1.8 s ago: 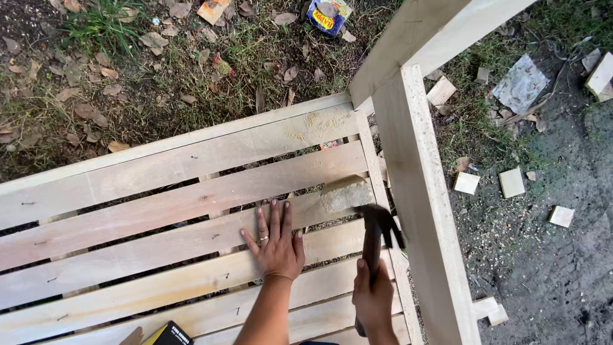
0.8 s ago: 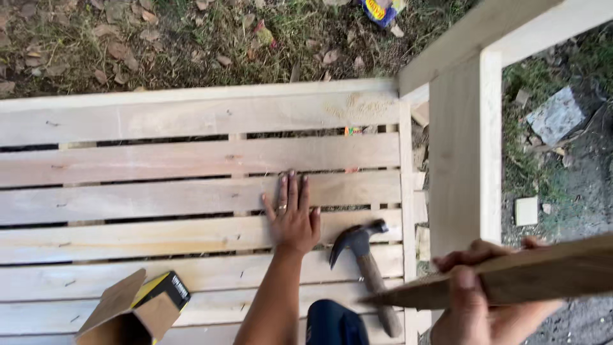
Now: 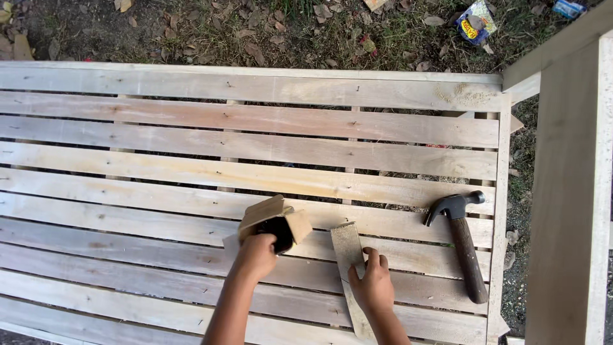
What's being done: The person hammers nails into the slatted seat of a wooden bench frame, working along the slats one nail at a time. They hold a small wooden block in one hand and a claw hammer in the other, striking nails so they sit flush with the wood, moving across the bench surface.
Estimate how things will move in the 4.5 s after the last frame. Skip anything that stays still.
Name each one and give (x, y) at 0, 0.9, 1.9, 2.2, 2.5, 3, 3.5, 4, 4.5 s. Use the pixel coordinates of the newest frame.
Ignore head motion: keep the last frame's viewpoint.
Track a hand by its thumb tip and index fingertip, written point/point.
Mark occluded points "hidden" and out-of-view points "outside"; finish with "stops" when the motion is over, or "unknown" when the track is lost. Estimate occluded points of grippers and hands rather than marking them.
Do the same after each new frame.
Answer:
claw hammer: (462, 240) (466, 237) (482, 233) (485, 229) (488, 227) (493, 224) (536, 170) (542, 160) (482, 232)
wedge-shaped wooden block: (352, 273) (371, 237) stops
small metal nail: hidden hidden (470, 145) (473, 151) (480, 147) (486, 149) stops
left hand: (271, 244)/(275, 238) (272, 261)/(264, 261) (471, 147)/(468, 145) (477, 152)/(471, 150) (482, 147)/(477, 146) (487, 149)/(482, 149) (486, 150)/(483, 151) (487, 149)/(482, 151) (469, 143)/(484, 142)
right hand: (351, 270)/(365, 252) (447, 249)/(469, 238) (436, 236)/(455, 226) (439, 235)/(457, 225) (440, 234)/(458, 224) (454, 247)/(479, 242) (489, 193)/(495, 202) (497, 177)/(498, 184) (445, 245)/(439, 255)

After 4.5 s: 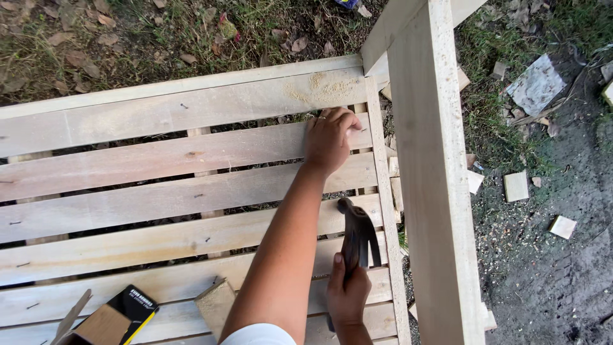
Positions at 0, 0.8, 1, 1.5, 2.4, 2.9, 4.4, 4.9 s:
claw hammer: (354, 249) (351, 233) (348, 233) (344, 234) (339, 235) (401, 164) (355, 229) (346, 237)
wedge-shaped wooden block: (216, 307) outside (218, 267) (265, 197) (291, 196) (285, 206) (237, 162) (170, 267)
left hand: (342, 130)/(356, 126) (215, 309)/(221, 279) (210, 269)/(195, 239) (246, 186)/(245, 183) (278, 186)/(276, 172) (276, 182)/(286, 176) (274, 165)/(264, 142) (218, 233)/(187, 196)
right hand: (337, 254)/(336, 264) (336, 239)/(343, 247) (334, 239)/(342, 249) (329, 243)/(339, 252) (326, 245)/(335, 250) (374, 179)/(381, 172) (343, 231)/(354, 246) (332, 232)/(339, 253)

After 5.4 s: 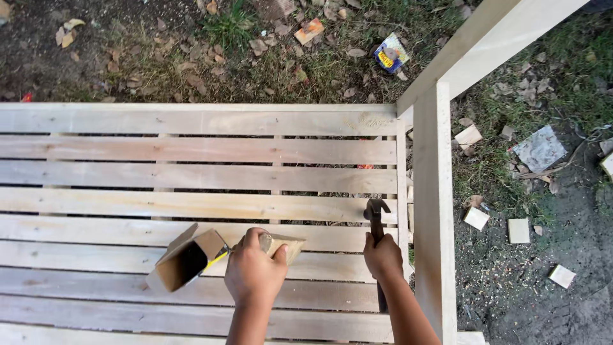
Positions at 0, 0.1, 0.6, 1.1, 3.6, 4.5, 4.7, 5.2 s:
claw hammer: (377, 235) (376, 235) (384, 325) outside hidden outside outside (510, 49)
wedge-shaped wooden block: (283, 247) (277, 252) (254, 281) outside outside outside outside outside
left hand: (284, 247)/(262, 233) (277, 255)/(256, 245) (246, 287)/(228, 287) outside outside outside outside outside/(594, 101)
right hand: (368, 233)/(377, 246) (366, 234)/(375, 246) (367, 336)/(374, 332) outside outside outside outside/(576, 20) (527, 88)/(496, 81)

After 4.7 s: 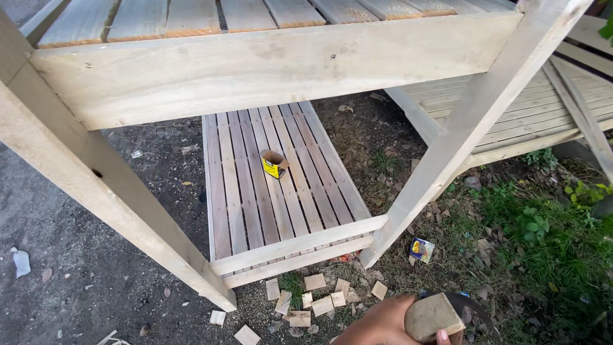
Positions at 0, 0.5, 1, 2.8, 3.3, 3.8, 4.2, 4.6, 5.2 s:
claw hammer: (465, 314) (423, 278) (406, 262) hidden hidden (161, 199) (183, 185) (191, 155) (197, 134)
wedge-shaped wooden block: (433, 318) (401, 277) (380, 266) outside (45, 262) (99, 184) (138, 161) (164, 139) (181, 126)
left hand: outside/(415, 313) (399, 301)/(387, 266) (389, 280)/(371, 254) (129, 336)/outside (81, 244)/(48, 249) (107, 182)/(91, 172) (142, 154)/(137, 146) (162, 134)/(160, 130) (178, 123)/(178, 120)
right hand: (430, 314)/(446, 293) (407, 293)/(409, 287) (402, 279)/(401, 280) unknown

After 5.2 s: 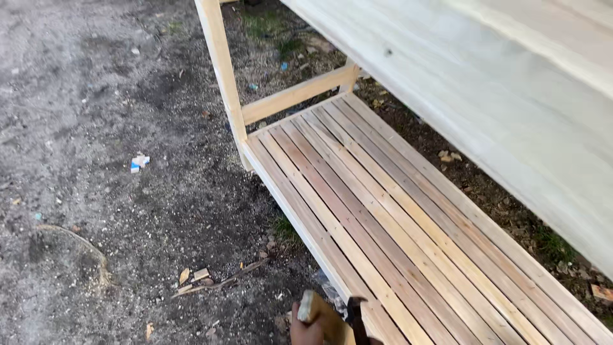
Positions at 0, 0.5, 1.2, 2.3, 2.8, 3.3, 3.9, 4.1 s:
claw hammer: (357, 324) (364, 287) (390, 247) (367, 236) stops
wedge-shaped wooden block: (324, 318) (290, 289) (304, 258) (305, 242) (306, 221) (312, 214) (309, 217) (312, 220)
left hand: (320, 317)/(302, 300) (292, 291)/(273, 282) (303, 267)/(288, 261) (313, 242)/(294, 242) (313, 222)/(298, 216) (321, 217)/(308, 206) stops
right hand: (354, 339)/(356, 336) (354, 297)/(357, 296) (392, 257)/(391, 238) (378, 245)/(366, 227) (374, 248)/(370, 232) (372, 244)/(367, 230) (368, 244)/(366, 237) (369, 245)/(366, 237)

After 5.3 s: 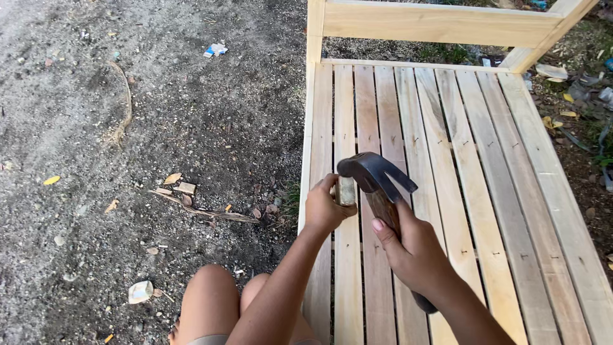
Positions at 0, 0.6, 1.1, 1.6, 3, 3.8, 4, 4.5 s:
claw hammer: (383, 213) (390, 211) (383, 221) (380, 227) (377, 268) (404, 248) (411, 262) (406, 278)
wedge-shaped wooden block: (346, 192) (343, 189) (343, 192) (343, 190) (345, 193) (344, 182) (344, 175) (343, 195)
left hand: (354, 210)/(341, 183) (350, 203)/(338, 179) (351, 206)/(339, 180) (352, 207)/(341, 181) (347, 213)/(345, 175) (351, 201)/(342, 171) (354, 192)/(343, 153) (351, 210)/(340, 179)
right hand: (372, 222)/(379, 218) (377, 218)/(383, 216) (373, 229)/(379, 228) (372, 232)/(380, 231) (370, 273)/(374, 276) (397, 256)/(392, 262) (401, 267)/(396, 274) (397, 284)/(396, 293)

